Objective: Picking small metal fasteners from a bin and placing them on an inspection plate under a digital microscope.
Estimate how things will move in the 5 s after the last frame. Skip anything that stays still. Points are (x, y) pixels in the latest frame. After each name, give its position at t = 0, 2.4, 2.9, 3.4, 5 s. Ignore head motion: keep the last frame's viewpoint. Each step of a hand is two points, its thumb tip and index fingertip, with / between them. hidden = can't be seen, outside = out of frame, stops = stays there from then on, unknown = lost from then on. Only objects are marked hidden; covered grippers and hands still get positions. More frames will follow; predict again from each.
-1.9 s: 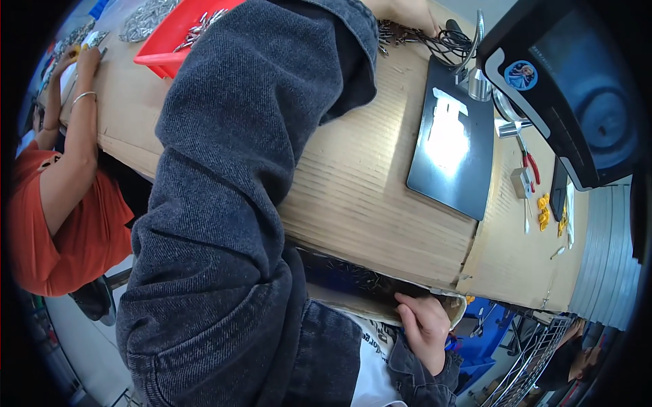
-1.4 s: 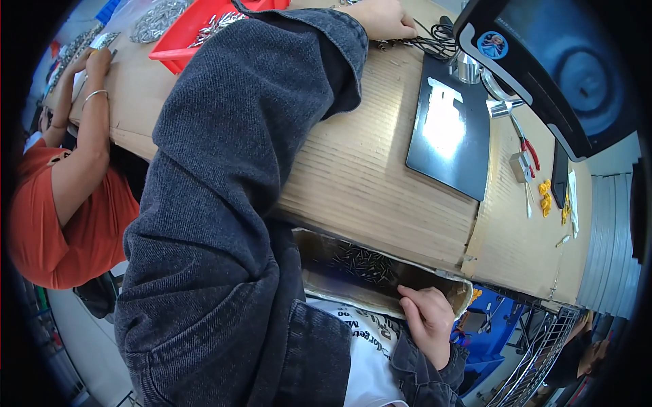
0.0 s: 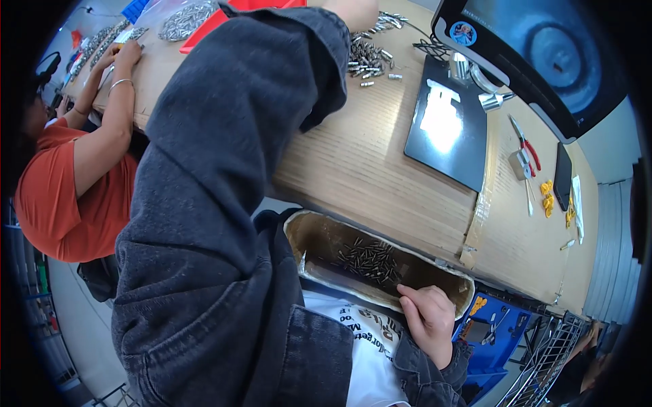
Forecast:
pile of small metal fasteners: (369, 51) (338, 33) (326, 29) (355, 46) (355, 46)
left hand: (398, 24)/(389, 24) (392, 57)/(385, 54) (387, 48)/(384, 48) (330, 74)/(333, 70) (432, 101)/(424, 94)

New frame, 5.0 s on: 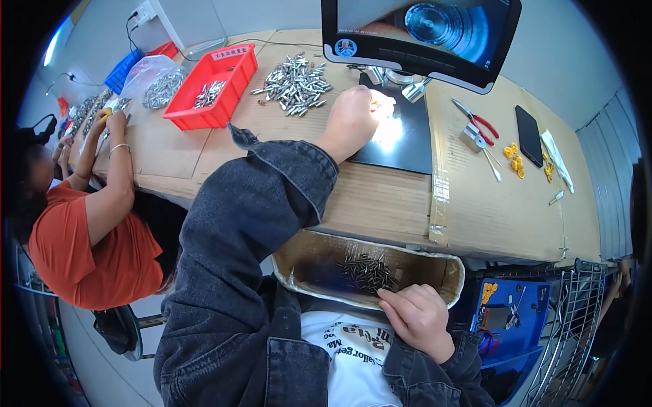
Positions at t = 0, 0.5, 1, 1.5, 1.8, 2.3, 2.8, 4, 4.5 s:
small metal fastener: (337, 95) (337, 95) (362, 97) (387, 101) (385, 105) (369, 130) hidden hidden hidden
left hand: (377, 110)/(368, 106) (394, 233)/(387, 227) (352, 101)/(346, 98) (380, 108)/(379, 107) (381, 109)/(377, 109) (364, 142)/(359, 138) (360, 99)/(360, 103) (398, 197)/(389, 193) (316, 92)/(319, 92)

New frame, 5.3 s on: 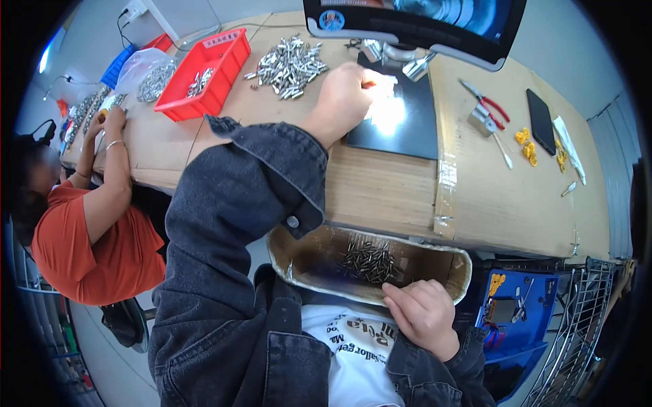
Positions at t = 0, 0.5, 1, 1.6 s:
left hand: (377, 90)/(375, 83) (379, 90)/(371, 88) (385, 197)/(383, 189) (319, 88)/(322, 84)

